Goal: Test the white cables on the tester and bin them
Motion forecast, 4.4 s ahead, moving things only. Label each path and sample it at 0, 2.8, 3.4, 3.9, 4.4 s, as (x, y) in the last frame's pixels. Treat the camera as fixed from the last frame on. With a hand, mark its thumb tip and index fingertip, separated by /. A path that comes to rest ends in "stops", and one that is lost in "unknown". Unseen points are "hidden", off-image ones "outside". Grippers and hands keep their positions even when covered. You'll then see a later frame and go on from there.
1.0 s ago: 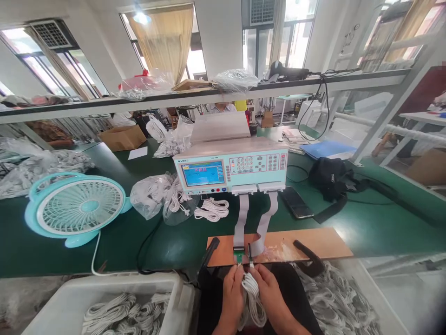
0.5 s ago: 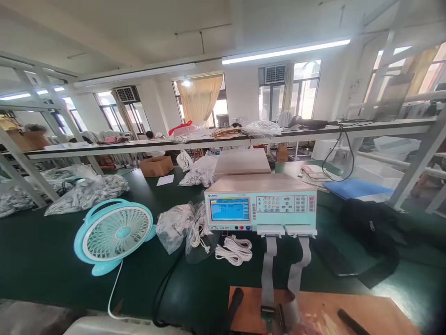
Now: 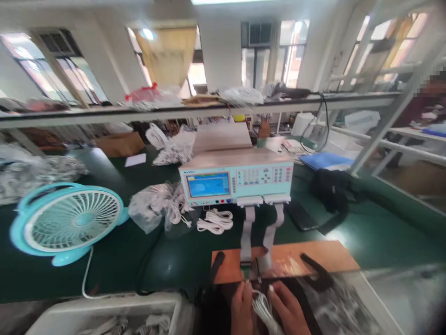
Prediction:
coiled white cable: (264, 312) hidden hidden (137, 288) (133, 222)
coiled white cable: hidden hidden (112, 278) (76, 255) hidden

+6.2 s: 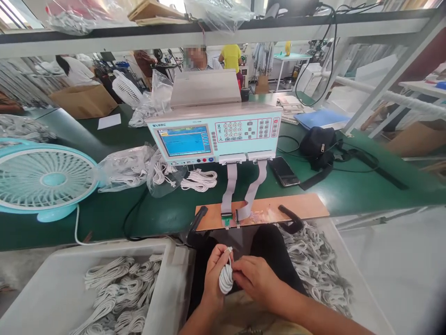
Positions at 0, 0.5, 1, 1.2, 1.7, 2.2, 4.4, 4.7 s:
coiled white cable: (226, 277) (245, 254) (239, 245) stops
left hand: (230, 251)/(229, 257) (236, 248)/(237, 253) (232, 237)/(234, 242) (231, 236)/(233, 243) (227, 234)/(229, 244) (227, 232)/(230, 242) unknown
right hand: (234, 273)/(232, 277) (245, 239)/(248, 245) (237, 231)/(239, 238) (236, 229)/(238, 237) stops

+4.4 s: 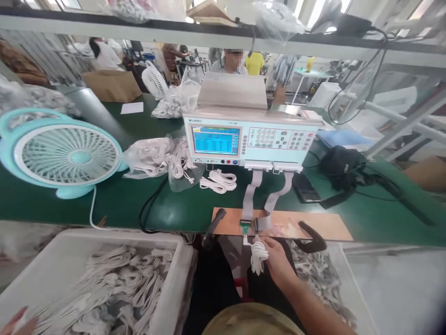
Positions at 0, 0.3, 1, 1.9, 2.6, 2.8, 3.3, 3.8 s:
coiled white cable: (259, 255) (260, 256) (271, 273) hidden hidden hidden hidden hidden
coiled white cable: hidden hidden (275, 310) outside (262, 272) (258, 262) stops
coiled white cable: hidden hidden (257, 297) (256, 309) (239, 297) (241, 296) (236, 287) (247, 289)
right hand: (257, 239)/(256, 246) (259, 239)/(257, 246) (271, 258)/(273, 264) (284, 324)/(276, 329) (266, 253)/(264, 263) (262, 243)/(261, 253) (260, 241)/(261, 250) (260, 241)/(257, 247)

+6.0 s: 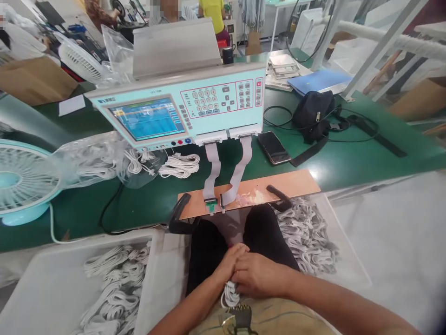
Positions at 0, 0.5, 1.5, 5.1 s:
coiled white cable: (230, 293) (224, 291) (222, 236) (220, 232)
left hand: (246, 245)/(247, 252) (229, 277)/(226, 277) (217, 236)/(221, 228) (214, 217)/(216, 219)
right hand: (234, 288)/(233, 286) (231, 286)/(232, 283) (220, 218)/(225, 226) (219, 216)/(224, 223)

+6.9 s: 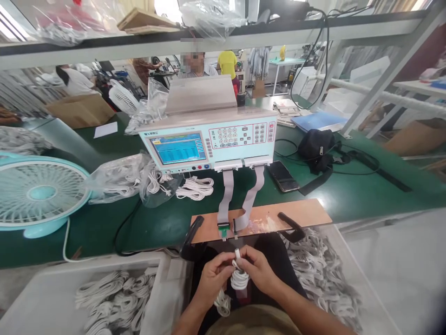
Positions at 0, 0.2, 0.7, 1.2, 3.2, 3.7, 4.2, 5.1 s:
coiled white cable: (240, 277) (239, 272) (238, 264) (232, 260) (282, 278) hidden hidden hidden
coiled white cable: (222, 301) (222, 291) (223, 300) (223, 287) (246, 304) (253, 299) (238, 308) (239, 266)
left hand: (234, 265)/(236, 258) (234, 261)/(237, 258) (233, 252)/(234, 255) (226, 245)/(228, 256) (244, 254)/(243, 260) (234, 246)/(238, 254) unknown
right hand: (237, 259)/(240, 264) (237, 250)/(241, 258) (234, 245)/(238, 252) (233, 243)/(235, 250) (278, 251)/(280, 260) (269, 321)/(257, 307) (246, 326)/(239, 306) (237, 249)/(240, 257)

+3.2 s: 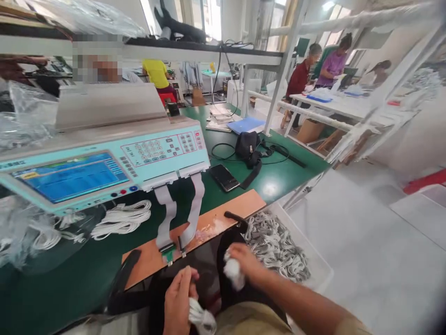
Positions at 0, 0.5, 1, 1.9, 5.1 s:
coiled white cable: (201, 318) (204, 309) (189, 330) (187, 284) hidden
left hand: (192, 268)/(195, 274) (178, 265)/(186, 271) unknown
right hand: (227, 248)/(231, 255) (220, 320)/(210, 315) outside/(190, 327) (181, 266)/(188, 273) unknown

